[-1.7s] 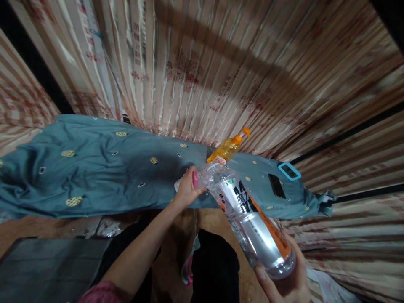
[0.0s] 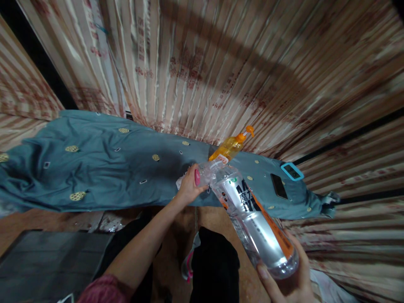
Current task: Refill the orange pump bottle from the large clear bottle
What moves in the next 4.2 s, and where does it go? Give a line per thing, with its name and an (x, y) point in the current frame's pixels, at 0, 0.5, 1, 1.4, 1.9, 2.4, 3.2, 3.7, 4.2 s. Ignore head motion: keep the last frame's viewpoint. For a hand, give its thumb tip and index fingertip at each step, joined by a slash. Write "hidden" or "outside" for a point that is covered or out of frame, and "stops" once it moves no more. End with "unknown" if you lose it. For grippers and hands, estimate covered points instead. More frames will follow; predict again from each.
right hand: (258, 253)/(287, 233) (257, 254)/(285, 233) (256, 254)/(286, 233) (258, 253)/(287, 233) (258, 254)/(287, 233) (256, 254)/(286, 232) (257, 258)/(282, 234) (256, 256)/(283, 232) (254, 256)/(276, 236)

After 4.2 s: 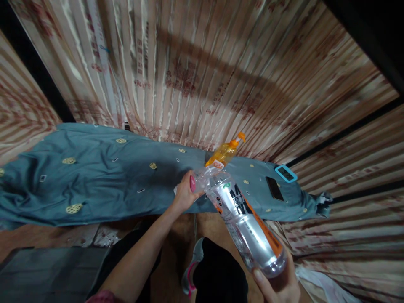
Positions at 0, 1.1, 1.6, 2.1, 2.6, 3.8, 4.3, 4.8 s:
right hand: (251, 258)/(272, 237) (250, 255)/(277, 234) (254, 253)/(278, 234) (254, 250)/(278, 228) (254, 251)/(276, 231) stops

